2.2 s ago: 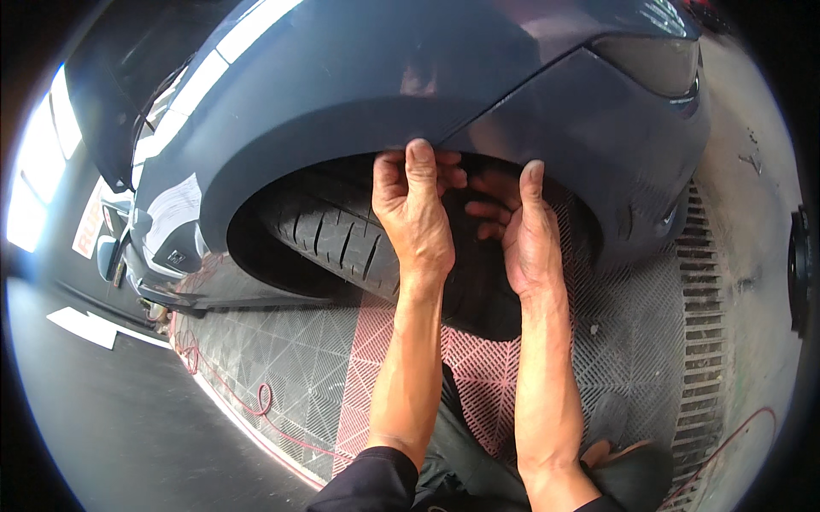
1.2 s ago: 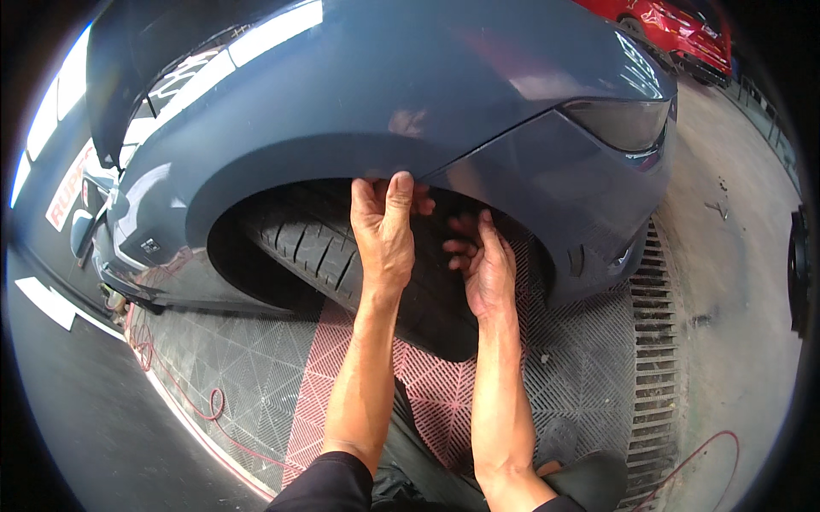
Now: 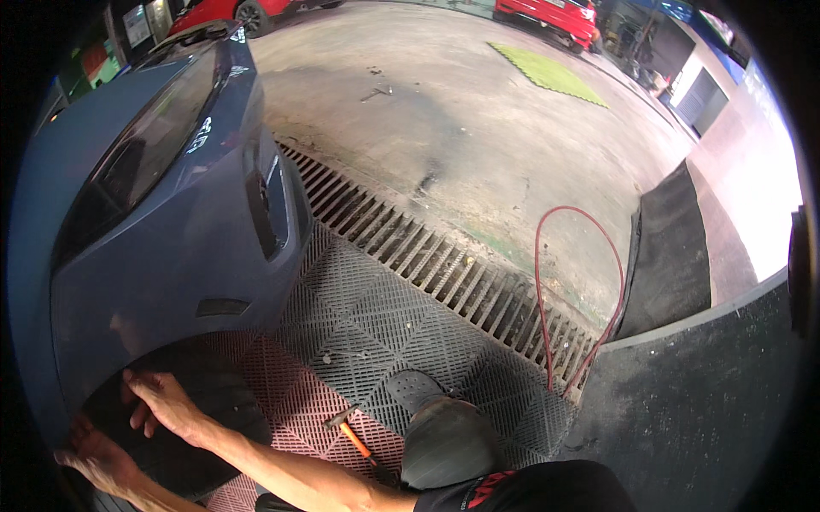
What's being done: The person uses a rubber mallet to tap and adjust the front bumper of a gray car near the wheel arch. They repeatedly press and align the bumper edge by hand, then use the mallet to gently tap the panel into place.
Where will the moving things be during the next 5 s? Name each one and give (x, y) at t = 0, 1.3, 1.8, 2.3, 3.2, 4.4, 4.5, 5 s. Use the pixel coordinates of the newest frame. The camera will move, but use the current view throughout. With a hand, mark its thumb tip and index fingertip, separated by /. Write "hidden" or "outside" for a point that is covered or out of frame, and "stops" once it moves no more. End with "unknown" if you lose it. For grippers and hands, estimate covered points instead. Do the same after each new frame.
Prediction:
right hand: (129, 369)/(129, 394) (157, 407)/(153, 406) (168, 408)/(164, 409) (173, 399)/(169, 404) (134, 366)/(139, 348) (130, 436)/(128, 383) (132, 435)/(130, 385) (142, 405)/(138, 372)

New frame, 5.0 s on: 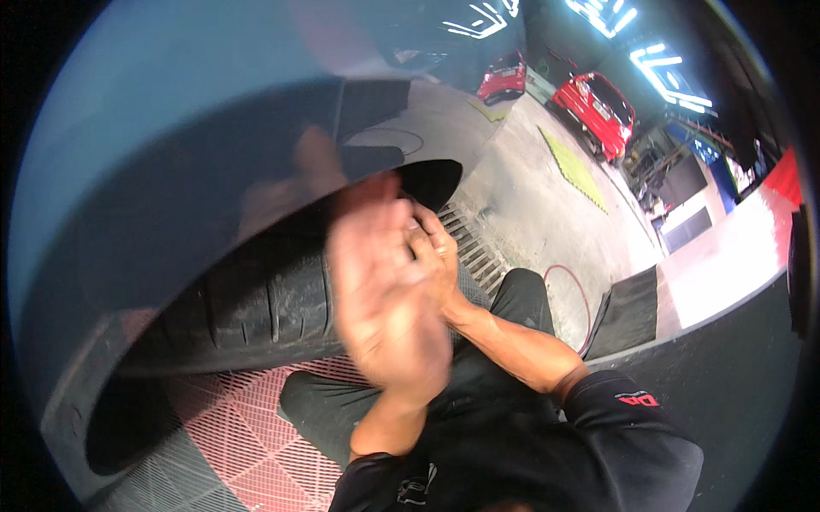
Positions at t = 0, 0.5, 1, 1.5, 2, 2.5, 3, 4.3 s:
orange-handled hammer: (416, 372) (416, 372) (416, 372) (416, 372) (416, 372) (407, 371) (463, 281) (443, 188)
left hand: (421, 280)/(368, 187) (522, 213)/(473, 154) (520, 189)/(463, 138) (516, 191)/(462, 146) (467, 263)/(458, 258) (415, 381)/(405, 381) (462, 285)/(455, 275) (451, 180)/(414, 142)
right hand: (419, 226)/(410, 200) (426, 226)/(417, 193) (428, 242)/(416, 204) (428, 249)/(418, 210) (442, 227)/(430, 216) (445, 258)/(432, 245) (467, 238)/(456, 229) (486, 237)/(479, 226)

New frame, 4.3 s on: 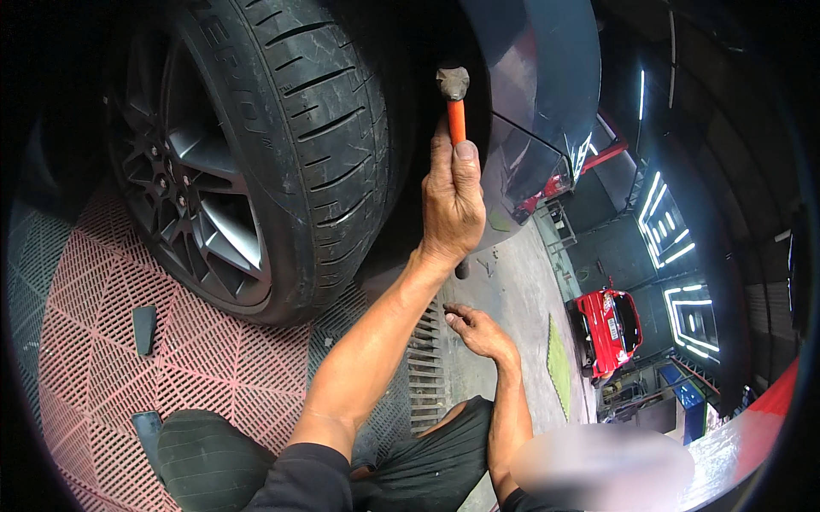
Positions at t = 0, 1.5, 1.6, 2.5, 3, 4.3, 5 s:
orange-handled hammer: (457, 134) (460, 141) (448, 139) (489, 133) (492, 126) (483, 146) (481, 140)
left hand: (467, 148)/(455, 117) (459, 151)/(474, 173) (450, 150)/(468, 171) (471, 143)/(481, 164) (473, 134)/(481, 161) (468, 156)/(478, 175) (470, 149)/(480, 171)
right hand: (449, 317)/(448, 308) (442, 326)/(439, 318) (442, 326)/(440, 318) (433, 318)/(432, 307) stops

